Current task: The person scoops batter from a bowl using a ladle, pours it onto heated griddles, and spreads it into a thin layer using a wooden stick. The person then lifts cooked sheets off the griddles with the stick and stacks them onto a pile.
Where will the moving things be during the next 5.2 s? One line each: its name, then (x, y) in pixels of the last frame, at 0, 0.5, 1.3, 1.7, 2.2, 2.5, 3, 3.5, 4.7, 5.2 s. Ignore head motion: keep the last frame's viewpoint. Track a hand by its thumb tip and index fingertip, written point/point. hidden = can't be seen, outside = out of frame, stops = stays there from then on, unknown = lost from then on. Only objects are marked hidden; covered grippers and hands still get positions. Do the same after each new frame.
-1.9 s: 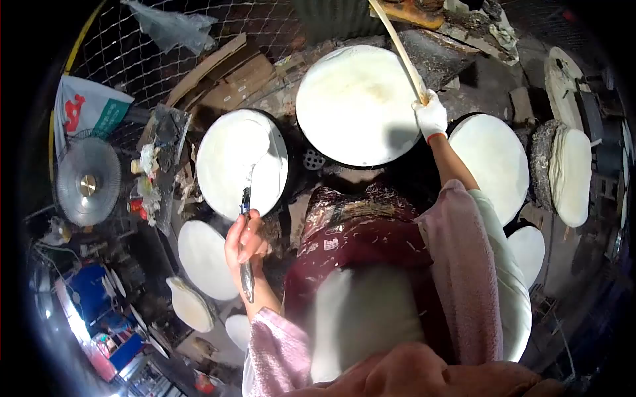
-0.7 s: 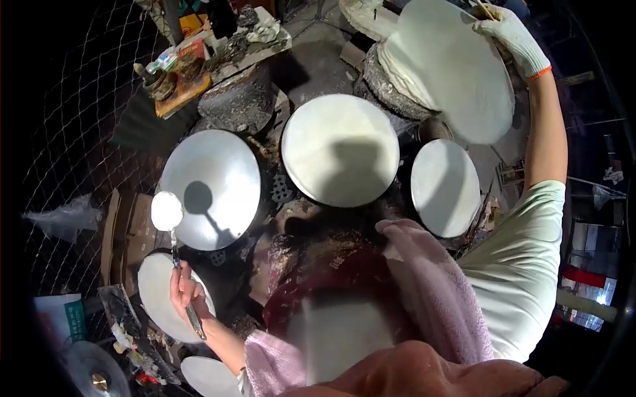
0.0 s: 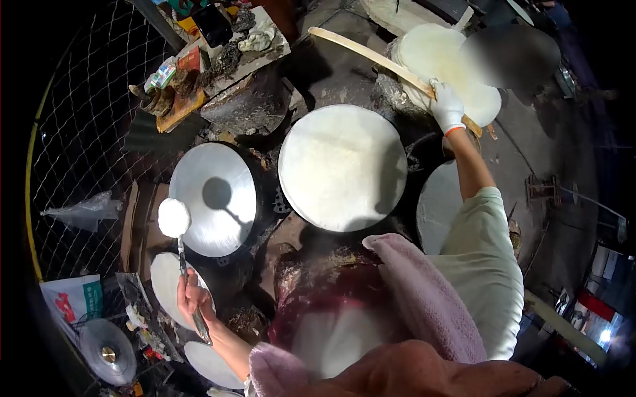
metal ladle: (183, 260) (193, 202) (157, 225) (176, 272) (185, 295) (189, 300) (198, 296) (194, 279) (190, 310) (206, 327)
long wooden stick: (396, 68) (383, 71) (234, 174) (226, 175) (220, 168) (218, 167) (214, 170) (213, 196) (213, 245) (219, 229)
left hand: (178, 278)/(187, 270) (197, 212)/(209, 211) (171, 234)/(167, 232) (185, 281)/(185, 279) (198, 302)/(200, 303) (202, 306)/(204, 306) (210, 301)/(213, 303) (204, 284)/(207, 288) (206, 320)/(206, 318) (221, 336)/(222, 334)
right hand: (433, 97)/(432, 83) (398, 115)/(403, 100) (257, 208)/(265, 196) (253, 201)/(254, 194) (250, 185)/(251, 179) (251, 174)/(249, 170) (247, 163)/(246, 161) (242, 176)/(239, 177) (224, 259)/(231, 257) (246, 248)/(258, 243)

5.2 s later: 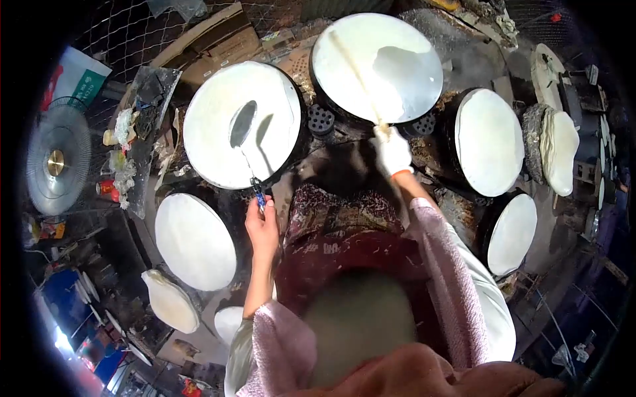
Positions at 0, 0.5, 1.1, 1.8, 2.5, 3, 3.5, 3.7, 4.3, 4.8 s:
metal ladle: (253, 179) (286, 171) (327, 161) (310, 165) (327, 147) (341, 126) (374, 75) (363, 95) (325, 84) (344, 86)
long wooden stick: (363, 89) (406, 76) (415, 73) (399, 40) (417, 90) (420, 76) (407, 104) (396, 93) (365, 122) (454, 179)
left hand: (268, 201)/(269, 201) (303, 191)/(304, 193) (346, 184)/(345, 185) (332, 192)/(332, 196) (342, 167)/(343, 171) (355, 144)/(355, 154) (379, 87)/(379, 92) (372, 104)/(372, 106) (312, 97)/(329, 103) (328, 88)/(343, 95)
right hand: (380, 128)/(386, 134) (423, 121)/(425, 126) (435, 116)/(431, 111) (429, 89)/(431, 73) (436, 135)/(430, 132) (445, 117)/(441, 112) (417, 157)/(417, 150) (410, 143)/(407, 137) (388, 161)/(391, 149) (441, 209)/(446, 206)

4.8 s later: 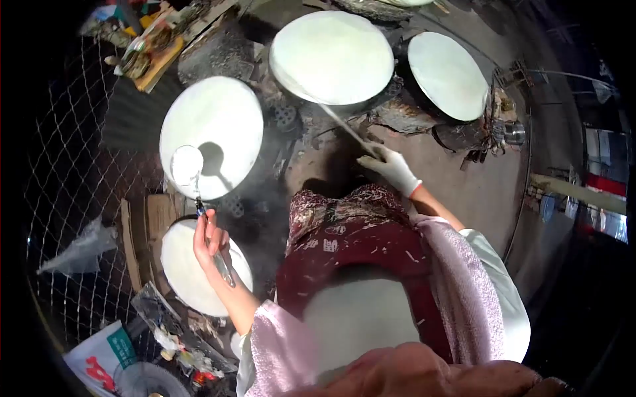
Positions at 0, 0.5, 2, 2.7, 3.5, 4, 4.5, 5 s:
metal ladle: (200, 205) (230, 182) (243, 228) (323, 288) (438, 333) (414, 320) (443, 304) (482, 354)
long wooden stick: (345, 127) (340, 36) hidden outside (389, 292) (405, 285) (444, 287) (450, 296)
thin round cooked sheet: (332, 58) (332, 58) outside outside stops
left hand: (196, 219)/(206, 211) (227, 214)/(241, 199) (252, 250)/(258, 230) (342, 306)/(339, 285) (443, 324)/(444, 321) (421, 317)/(423, 313) (445, 302)/(446, 300) (487, 349)/(486, 347)
right hand: (364, 160)/(368, 148) (378, 46)/(378, 41) unknown

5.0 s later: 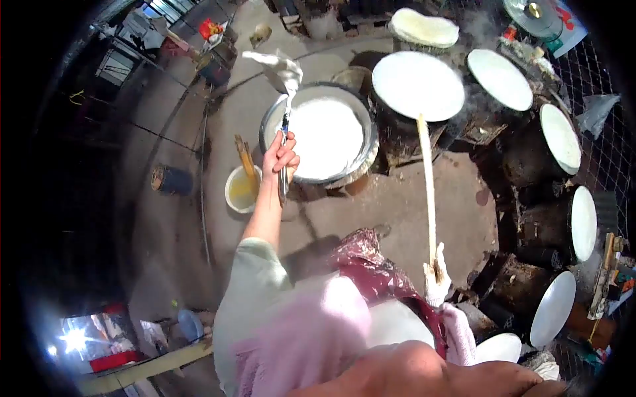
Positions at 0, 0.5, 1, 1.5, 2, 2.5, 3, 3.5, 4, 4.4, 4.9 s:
metal ladle: (286, 119) (369, 90) (519, 230) (574, 320) (560, 325) (586, 284) (593, 264) (585, 257) (580, 256) (577, 253) (575, 251)
long wooden stick: (430, 194) (480, 196) (501, 298) (518, 357) (535, 341) (549, 330) (557, 321) (549, 333) (550, 332) (552, 329) (554, 314)
left hand: (277, 133)/(289, 135) (363, 99)/(369, 113) (514, 223)/(507, 235) (573, 316)/(567, 321) (557, 323)/(556, 318) (582, 281)/(580, 280) (589, 262)/(587, 262) (581, 258)/(578, 258) (576, 259)/(573, 259) (572, 257)/(569, 257) (570, 253)/(569, 249)
right hand: (426, 266)/(439, 248) (457, 253)/(472, 244) (459, 324)/(469, 327) (493, 354)/(492, 360) (524, 329)/(519, 342) (542, 317)/(537, 320) (542, 324)/(538, 325) (533, 345)/(531, 345) (534, 347)/(532, 346) (535, 348)/(534, 345) (538, 341)/(535, 337)

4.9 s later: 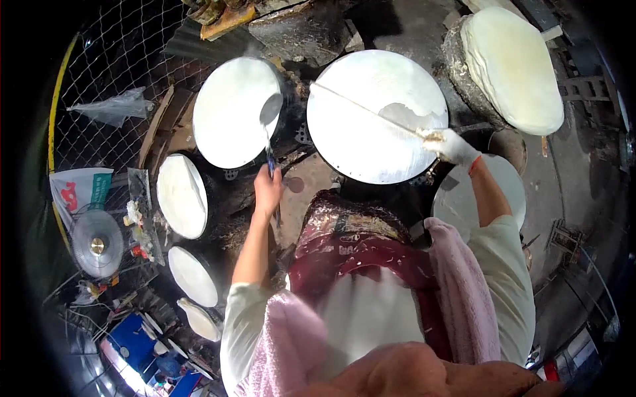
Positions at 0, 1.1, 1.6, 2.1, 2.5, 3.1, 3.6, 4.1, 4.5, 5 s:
metal ladle: (269, 152) (246, 169) (221, 198) (248, 218) (263, 225) (276, 214) (288, 211) (311, 185) (382, 104) (343, 150)
long wooden stick: (378, 116) (312, 144) (348, 157) (336, 152) (376, 159) (427, 116) (448, 153) (418, 159) (411, 171) (374, 156)
left hand: (277, 169)/(274, 175) (249, 193)/(251, 189) (228, 217)/(231, 216) (258, 235)/(260, 234) (273, 242)/(275, 242) (287, 235)/(288, 233) (297, 233)/(298, 231) (317, 206)/(317, 208) (381, 118)/(375, 123) (347, 160)/(345, 166)
right hand: (426, 146)/(422, 141) (312, 167)/(306, 173) (343, 179)/(349, 182) (364, 205)/(375, 207) (395, 212)/(402, 213) (432, 165)/(450, 158) (422, 198)/(433, 187) (415, 213)/(415, 204) (396, 221)/(402, 213) (350, 204)/(353, 197)

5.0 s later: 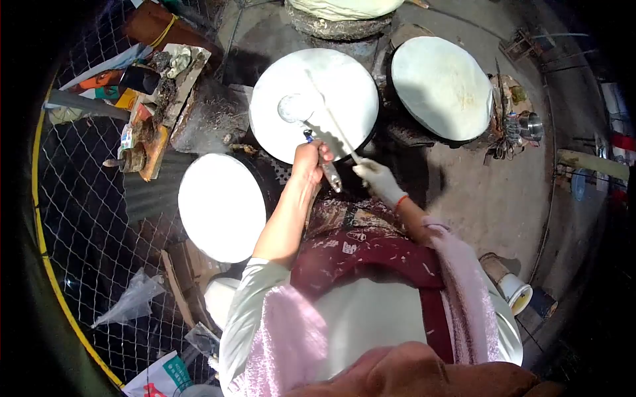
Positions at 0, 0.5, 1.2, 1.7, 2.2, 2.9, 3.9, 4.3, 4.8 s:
metal ladle: (309, 136) (265, 138) (332, 147) (311, 199) (274, 245) (301, 289) (464, 349) (478, 346) (448, 326)
long wooden stick: (334, 121) (340, 139) (490, 67) (473, 24) (433, 3) outside (264, 50) (397, 300) (437, 302)
thin round cooked sheet: (441, 88) (441, 88) (437, 89) (445, 77) (431, 65) outside outside (358, 5) (358, 5)
left hand: (320, 139)/(323, 144) (255, 153)/(270, 150) (317, 177)/(341, 164) (307, 224)/(325, 209) (277, 265)/(287, 253) (315, 307)/(318, 296) (475, 345)/(472, 342) (480, 341)/(479, 337) (453, 324)/(456, 321)
right hand: (356, 167)/(354, 164) (375, 172)/(373, 166) (484, 89)/(494, 91) (481, 66)/(488, 55) (453, 44)/(457, 25) outside (331, 40)/(325, 30) (435, 263)/(423, 270) (468, 280)/(456, 281)

